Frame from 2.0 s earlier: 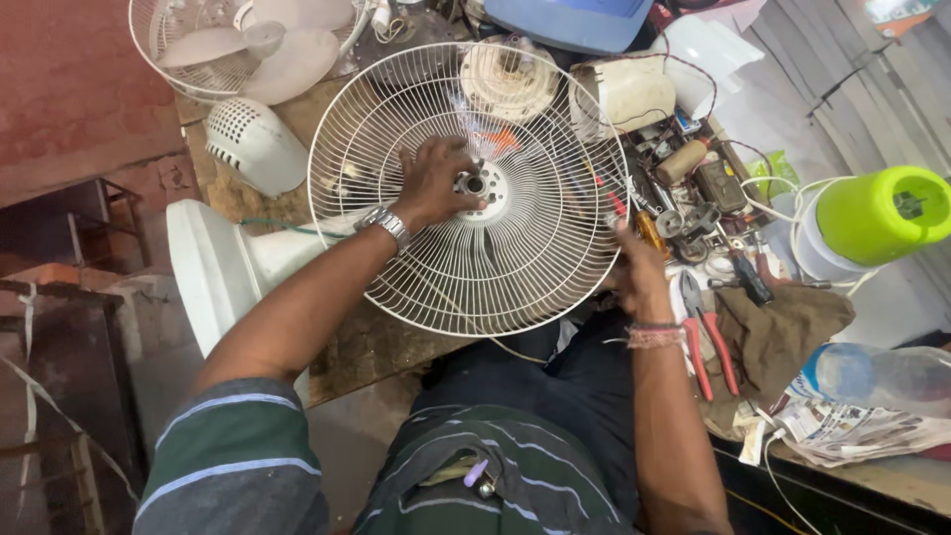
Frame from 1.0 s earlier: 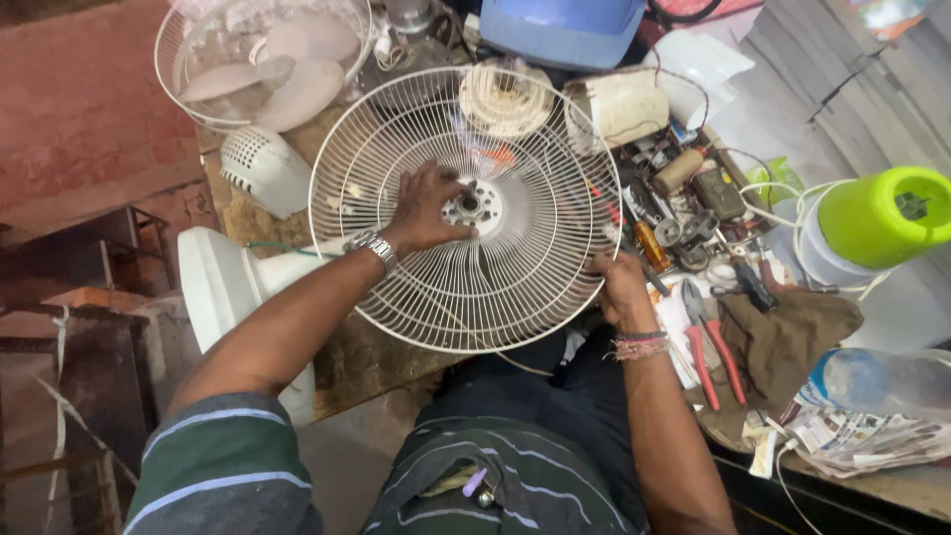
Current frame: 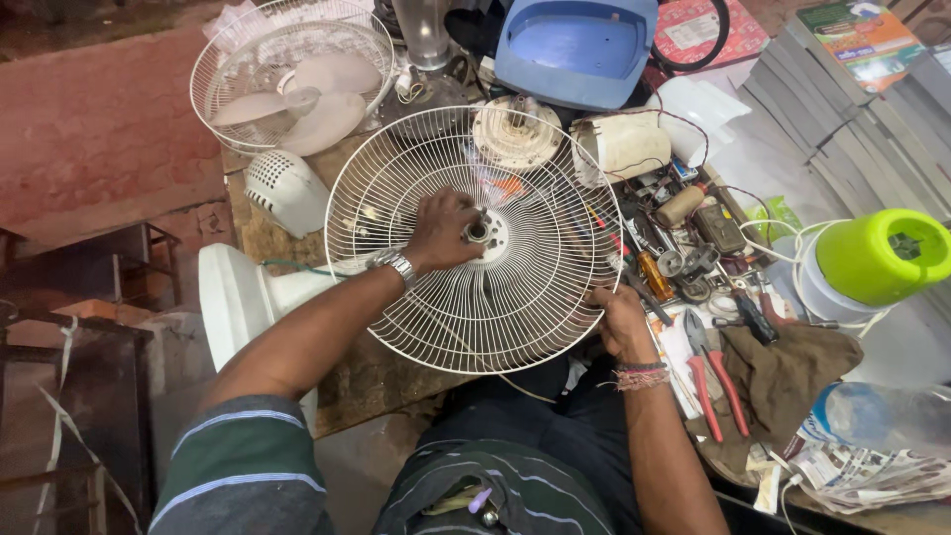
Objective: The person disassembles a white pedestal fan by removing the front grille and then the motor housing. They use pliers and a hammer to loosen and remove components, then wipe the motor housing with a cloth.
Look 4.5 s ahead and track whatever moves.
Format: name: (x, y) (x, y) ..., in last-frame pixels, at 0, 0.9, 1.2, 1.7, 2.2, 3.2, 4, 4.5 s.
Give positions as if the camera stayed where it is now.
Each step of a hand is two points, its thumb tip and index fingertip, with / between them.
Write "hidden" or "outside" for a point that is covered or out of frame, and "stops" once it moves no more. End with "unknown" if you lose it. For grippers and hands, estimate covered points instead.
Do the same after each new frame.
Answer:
white wire rear fan grille: (474, 238) (474, 237) (474, 237) (474, 239) (469, 240) (467, 244) (480, 204) (443, 89)
white plastic lock nut: (477, 230) (479, 230) (479, 231) (478, 233) hidden hidden (261, 252) (442, 320)
left hand: (494, 252)/(477, 213) (499, 255)/(482, 222) (494, 259)/(481, 225) (495, 253)/(472, 227) (466, 273)/(463, 219) (472, 268)/(462, 226) (291, 252)/(260, 240) (460, 332)/(424, 299)
right hand: (589, 296)/(581, 285) (590, 305)/(582, 290) (590, 306)/(581, 291) (591, 312)/(581, 291) (590, 307)/(579, 293) (586, 313)/(576, 293) (611, 287)/(609, 259) (573, 163)/(563, 158)

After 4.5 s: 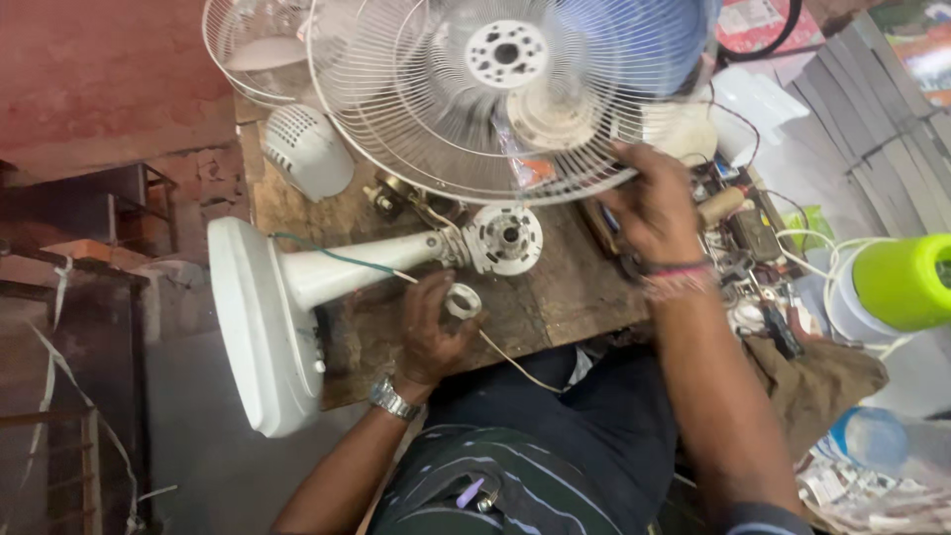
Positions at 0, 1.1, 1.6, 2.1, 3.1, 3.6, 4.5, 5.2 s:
white wire rear fan grille: (505, 59) (348, 50) stops
white plastic lock nut: (464, 302) (417, 206) (592, 341) (653, 188) stops
left hand: (483, 317)/(450, 280) (445, 224)/(409, 194) (579, 368)/(606, 309) (499, 291)/(472, 221) (498, 285)/(498, 205) (497, 285)/(495, 207) stops
right hand: (622, 152)/(611, 146) (549, 273)/(550, 247) (608, 342)/(601, 333) (618, 269)/(614, 260) (525, 213)/(518, 204) (512, 219)/(514, 211) (514, 231)/(510, 229) (505, 235)/(506, 234)

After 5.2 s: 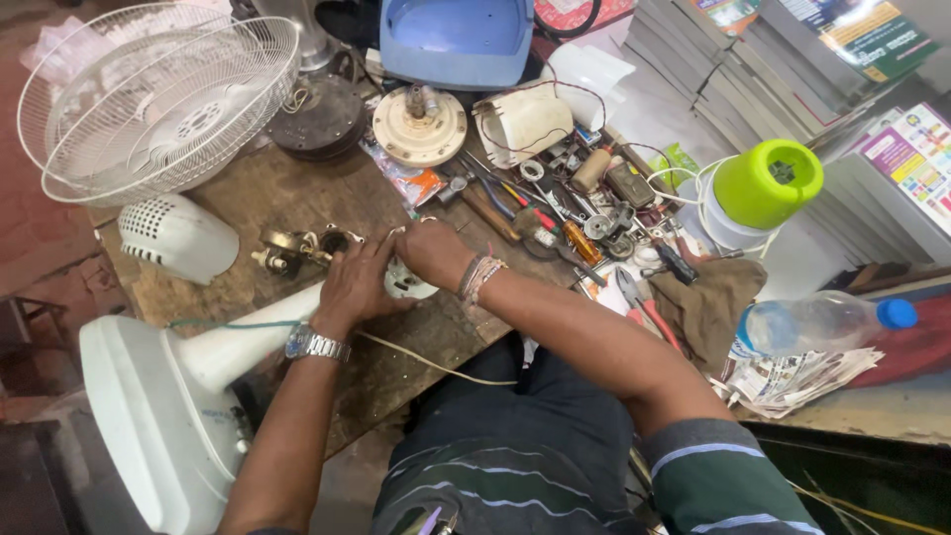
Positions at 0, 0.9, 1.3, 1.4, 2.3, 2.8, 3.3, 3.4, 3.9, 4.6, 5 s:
right hand: (409, 252)/(411, 251) (407, 262)/(404, 257) (409, 262)/(410, 260) (409, 262)/(410, 261) (424, 269)/(433, 267) (420, 271)/(427, 269) (427, 266)/(435, 262) (430, 263)/(430, 262) (432, 253)/(434, 251) (474, 254)/(464, 241) (438, 268)/(432, 247)

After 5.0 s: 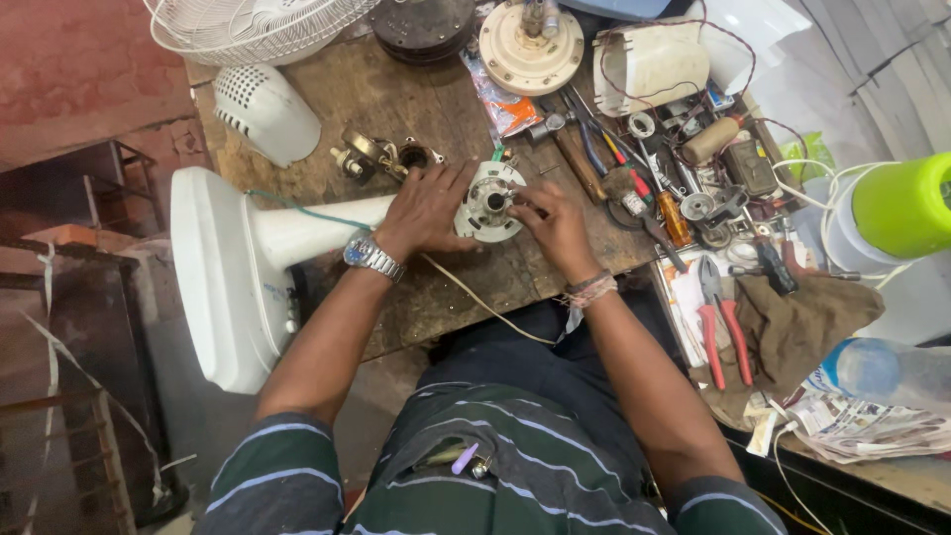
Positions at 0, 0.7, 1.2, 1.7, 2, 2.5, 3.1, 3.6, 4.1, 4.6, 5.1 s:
left hand: (474, 251)/(472, 161) (479, 240)/(476, 152) (492, 232)/(480, 152) stops
right hand: (516, 210)/(515, 186) (488, 191)/(484, 174) (486, 182)/(487, 170) (538, 172)/(539, 156) (534, 219)/(553, 191) (543, 173)/(552, 150) (507, 180)/(500, 167) (500, 182)/(505, 175) (496, 182)/(502, 179) (507, 185)/(505, 176) (508, 184)/(498, 178)

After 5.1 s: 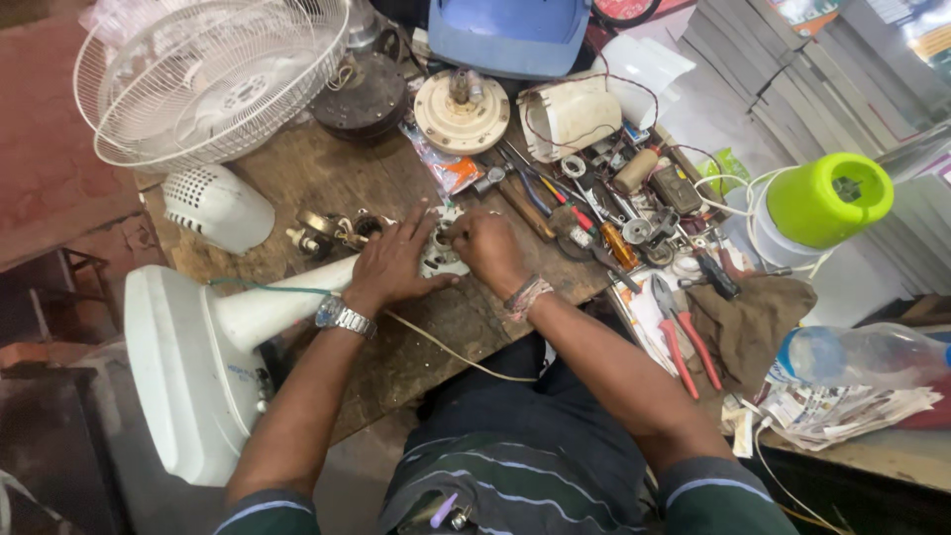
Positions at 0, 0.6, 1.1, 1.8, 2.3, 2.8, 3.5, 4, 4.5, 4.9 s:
wooden-handled hammer: (517, 201) (517, 201) (517, 201) (517, 201) (517, 201) (517, 201) (503, 204) (500, 256) (510, 248) (449, 276)
left hand: (455, 283)/(431, 211) (456, 281)/(433, 210) (455, 290)/(426, 201) (451, 291)/(435, 204) (442, 293)/(435, 216) (441, 296)/(458, 239) (447, 293)/(441, 202) (443, 285)/(429, 193) stops
right hand: (460, 237)/(449, 233) (468, 233)/(459, 224) (515, 230)/(527, 207) (448, 241)/(464, 226) (479, 246)/(490, 214) (548, 236)/(544, 216) (493, 205)/(502, 199) (517, 281)/(527, 248) (522, 270)/(534, 234) (501, 297)/(498, 257)

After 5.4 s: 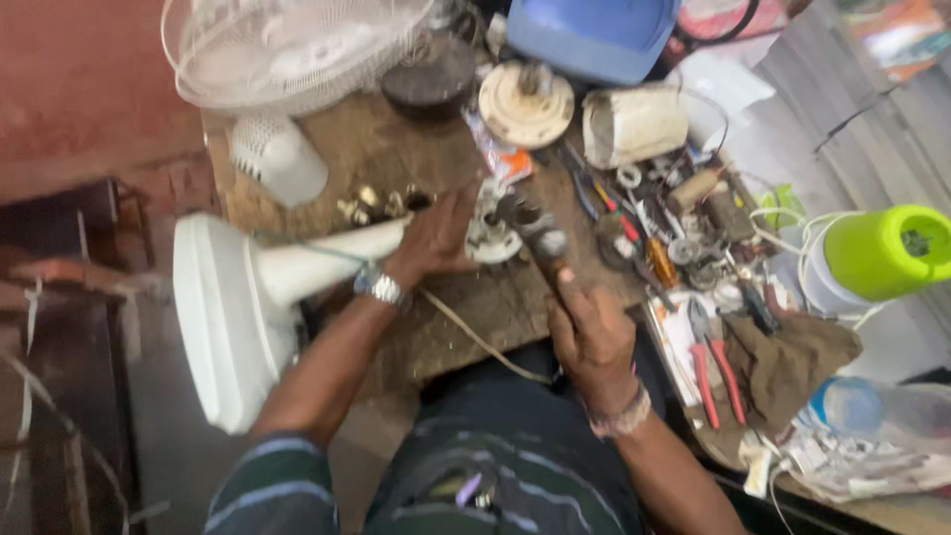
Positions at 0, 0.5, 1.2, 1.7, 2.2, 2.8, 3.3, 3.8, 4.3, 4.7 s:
white fan stand with base: (278, 282) (282, 280) (270, 281) (264, 283) (265, 282) (265, 280) (260, 284) (304, 282) (291, 288) (294, 285)
round white motor housing: (493, 226) (494, 222) (486, 205) (476, 197) (476, 208) (483, 216) (475, 205) (508, 260) (502, 255) (491, 260)
wooden-handled hammer: (550, 259) (523, 238) (575, 241) (584, 257) (590, 268) stops
metal rotor with shaft: hidden hidden hidden hidden hidden hidden hidden (635, 229) (590, 302) (556, 298)
left hand: (477, 270)/(477, 174) (478, 266)/(472, 170) (472, 253)/(461, 153) (466, 242)/(448, 141) (463, 258)/(449, 159) (467, 262)/(462, 174) (462, 256)/(449, 166) (492, 279)/(517, 240) (491, 255)/(493, 233) (484, 297)/(484, 265)
right hand: (546, 295)/(550, 262) (538, 287)/(538, 251) (575, 284)/(599, 245) (560, 272)/(570, 238) (478, 227)/(481, 207) (471, 218)/(475, 193) (490, 192)/(503, 174) (615, 214)/(623, 201) (580, 294)/(584, 275) (539, 299)/(554, 290)

